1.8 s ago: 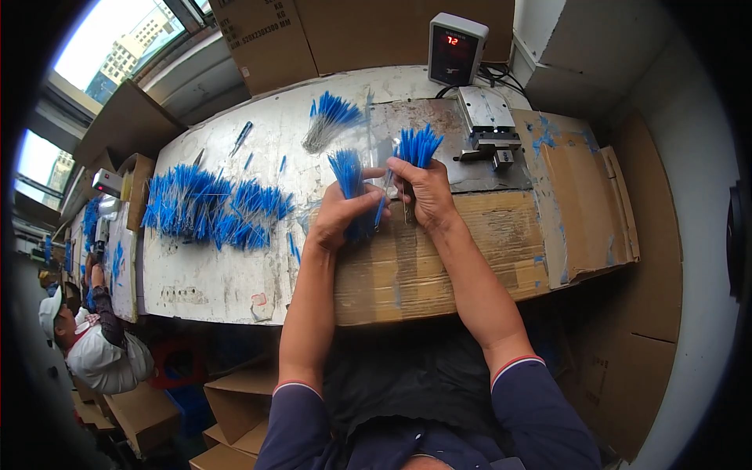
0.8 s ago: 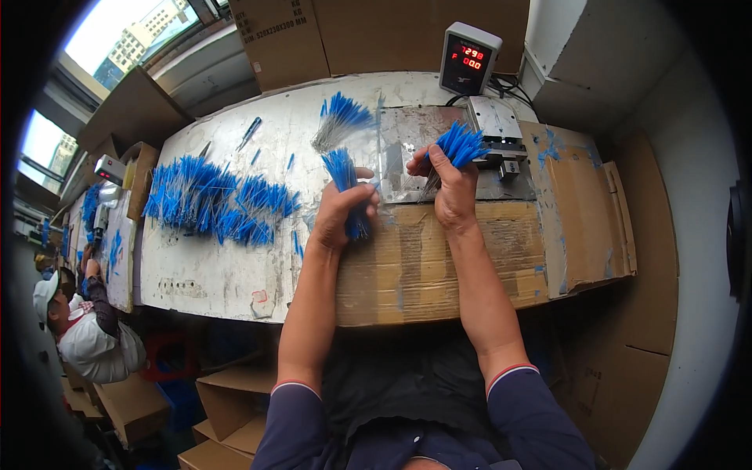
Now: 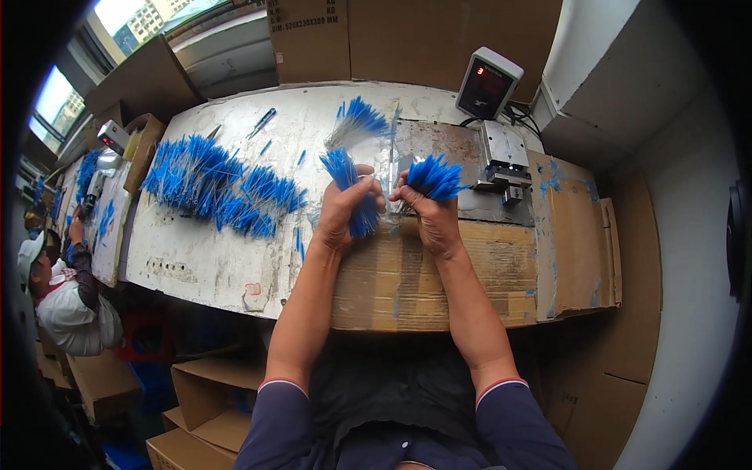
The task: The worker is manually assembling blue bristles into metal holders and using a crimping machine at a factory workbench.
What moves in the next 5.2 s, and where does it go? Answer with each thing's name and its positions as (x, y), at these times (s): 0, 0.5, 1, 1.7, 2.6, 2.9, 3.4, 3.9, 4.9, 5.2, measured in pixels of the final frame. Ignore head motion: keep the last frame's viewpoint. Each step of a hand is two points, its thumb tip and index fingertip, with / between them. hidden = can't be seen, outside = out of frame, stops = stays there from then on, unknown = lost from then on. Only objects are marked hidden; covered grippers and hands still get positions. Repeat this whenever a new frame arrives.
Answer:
bundle of blue-tipped metal pins: (354, 193) (361, 198) (372, 205) (371, 207) (373, 204) (372, 201) (371, 200) (373, 202) stops
bundle of blue-tipped metal pins: (430, 188) (427, 185) (412, 193) (419, 192) (431, 185) (429, 187) (424, 187) (454, 179) (423, 187) (431, 186)
left hand: (368, 178)/(370, 170) (376, 198)/(385, 168) (393, 215)/(396, 195) (387, 211)/(400, 192) (391, 201)/(393, 199) (392, 197)/(391, 194) (391, 193)/(392, 192) (391, 195)/(394, 189) (398, 204)/(402, 198) (397, 197)/(399, 188)
right hand: (405, 184)/(404, 171) (403, 183)/(402, 179) (390, 192)/(389, 194) (394, 193)/(392, 185) (410, 182)/(411, 180) (405, 182)/(408, 181) (397, 189)/(399, 191) (433, 171)/(433, 171) (401, 187)/(400, 191) (408, 183)/(408, 185)

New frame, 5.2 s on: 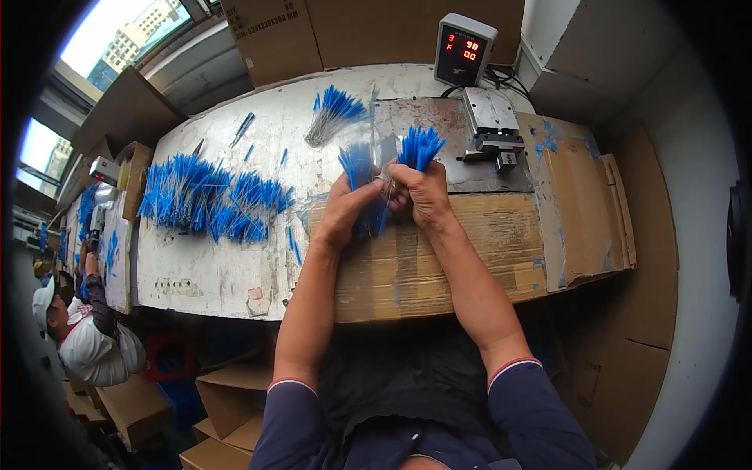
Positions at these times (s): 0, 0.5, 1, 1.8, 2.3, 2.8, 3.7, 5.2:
bundle of blue-tipped metal pins: (363, 190) (367, 191) (363, 189) (310, 182) (338, 180) (334, 182) (364, 192) (354, 190)
bundle of blue-tipped metal pins: (415, 164) (408, 166) (412, 164) (457, 154) (434, 162) (382, 187) (400, 172) (434, 160)
left hand: (381, 181)/(383, 171) (385, 188)/(388, 178) (380, 181)/(383, 176) (306, 162)/(312, 164) (359, 165)/(353, 166) (355, 170)/(353, 171) (388, 194)/(379, 178) (372, 174)/(373, 175)
right hand: (391, 165)/(391, 167) (384, 169)/(386, 169) (390, 166)/(387, 169) (436, 138)/(439, 144) (407, 151)/(410, 153) (374, 178)/(380, 162) (374, 180)/(376, 174) (417, 149)/(412, 146)

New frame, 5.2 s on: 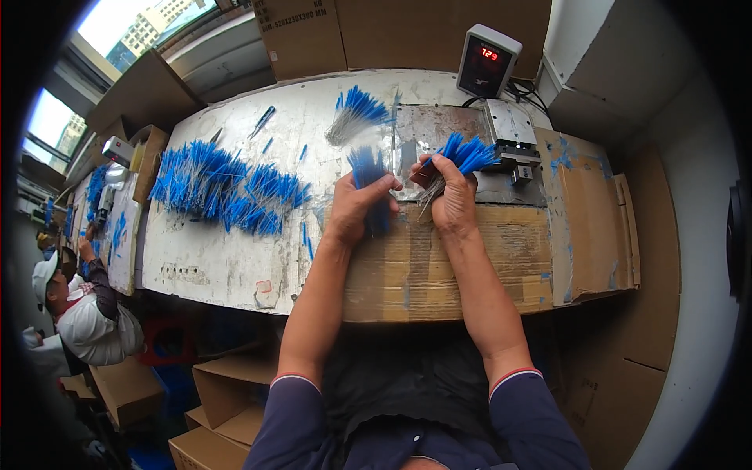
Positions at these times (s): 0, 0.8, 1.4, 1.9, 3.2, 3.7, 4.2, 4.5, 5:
bundle of blue-tipped metal pins: (372, 192) (399, 182) (379, 177) (358, 188) (377, 196) (384, 196) stops
bundle of blue-tipped metal pins: (452, 168) (464, 164) (409, 188) (438, 172) (422, 179) (432, 176) (436, 175) stops
left hand: (392, 177)/(391, 178) (414, 186)/(413, 182) (400, 181)/(396, 174) (370, 170)/(377, 171) (370, 164)/(398, 167) (392, 177)/(404, 179) (399, 185)/(400, 177) (398, 185)/(400, 178) (406, 185)/(407, 182)
right hand: (437, 156)/(432, 153) (435, 159)/(436, 163) (398, 195)/(398, 173) (413, 166)/(415, 162) (394, 179)/(395, 172) (404, 175)/(401, 175) (412, 167)/(411, 169) (411, 167)/(411, 166) (416, 164)/(419, 167)

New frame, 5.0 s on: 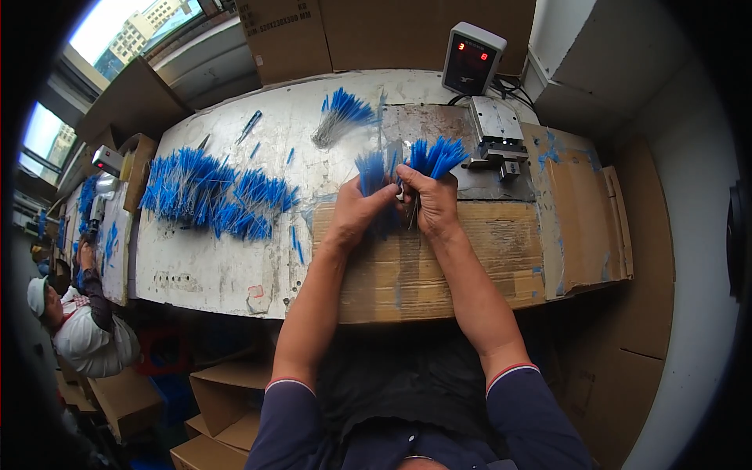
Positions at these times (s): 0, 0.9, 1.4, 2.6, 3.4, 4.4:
bundle of blue-tipped metal pins: (376, 195) (375, 200) (369, 196) (345, 191) (356, 187) (338, 187)
bundle of blue-tipped metal pins: (428, 175) (423, 174) (431, 167) (406, 185) (416, 176) (415, 179)
left hand: (395, 185)/(396, 182) (392, 187)/(396, 188) (381, 180)/(383, 178) (363, 175)/(366, 172) (374, 173)/(379, 171) (353, 164)/(356, 167)
right hand: (404, 164)/(407, 166) (398, 172)/(399, 170) (403, 167)/(405, 166) (395, 186)/(396, 179) (403, 173)/(405, 173) (403, 182)/(399, 172)

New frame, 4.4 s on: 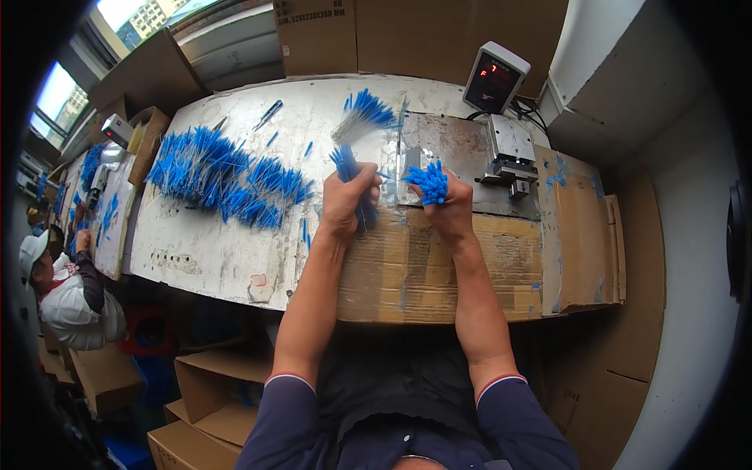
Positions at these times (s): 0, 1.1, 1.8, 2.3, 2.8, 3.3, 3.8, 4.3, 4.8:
bundle of blue-tipped metal pins: (354, 186) (370, 188) (355, 183) (364, 184) (354, 183) (368, 184) (355, 183) (360, 187) (371, 194)
bundle of blue-tipped metal pins: (430, 187) (429, 182) (439, 180) (435, 181) (475, 181) (421, 185) (422, 189) (437, 208) (434, 185)
left hand: (372, 165)/(373, 168) (390, 179)/(392, 180) (374, 169)/(375, 167) (388, 175)/(384, 171) (373, 166)/(369, 164) (391, 180)/(387, 175) (376, 169)/(375, 162) (387, 175)/(386, 166) (375, 169)/(389, 162)
right hand: (418, 188)/(416, 178) (410, 186)/(416, 177) (416, 187)/(418, 179) (410, 190)/(414, 184) (453, 163)/(461, 157) (392, 191)/(395, 170) (393, 201)/(400, 182) (415, 210)/(414, 206) (410, 185)/(410, 182)

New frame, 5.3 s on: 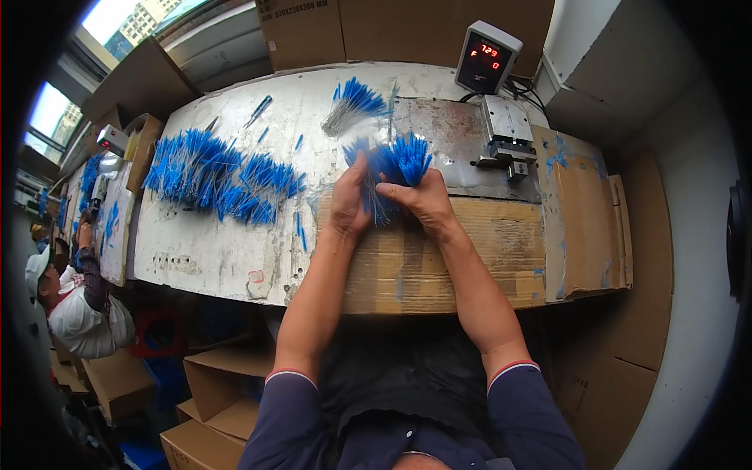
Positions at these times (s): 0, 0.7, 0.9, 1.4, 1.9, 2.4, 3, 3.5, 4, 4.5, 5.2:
bundle of blue-tipped metal pins: (369, 183) (375, 184) (363, 178) (353, 182) (370, 187) (371, 185) (375, 186) (363, 183) (378, 186) (379, 185) (358, 181)
bundle of blue-tipped metal pins: (405, 174) (429, 169) (431, 170) (428, 170) (430, 168) (430, 167) (418, 170) (432, 167) (408, 173) (425, 172) (438, 167)
left hand: (360, 149)/(385, 150) (392, 176)/(394, 163) (374, 164)/(375, 151) (357, 158)/(361, 163) (374, 160)/(387, 164) (367, 158)/(380, 158) (380, 168)/(388, 157) (356, 156)/(372, 149) (368, 159)/(390, 154) (390, 170)/(389, 155) (368, 162)/(366, 149)
right hand: (385, 186)/(383, 173) (410, 181)/(408, 168) (414, 181)/(410, 173) (412, 165)/(401, 166) (403, 170)/(404, 159) (405, 167)/(406, 164) (396, 175)/(392, 165) (410, 169)/(408, 164) (387, 184)/(385, 174) (404, 179)/(401, 173) (414, 172)/(414, 166)

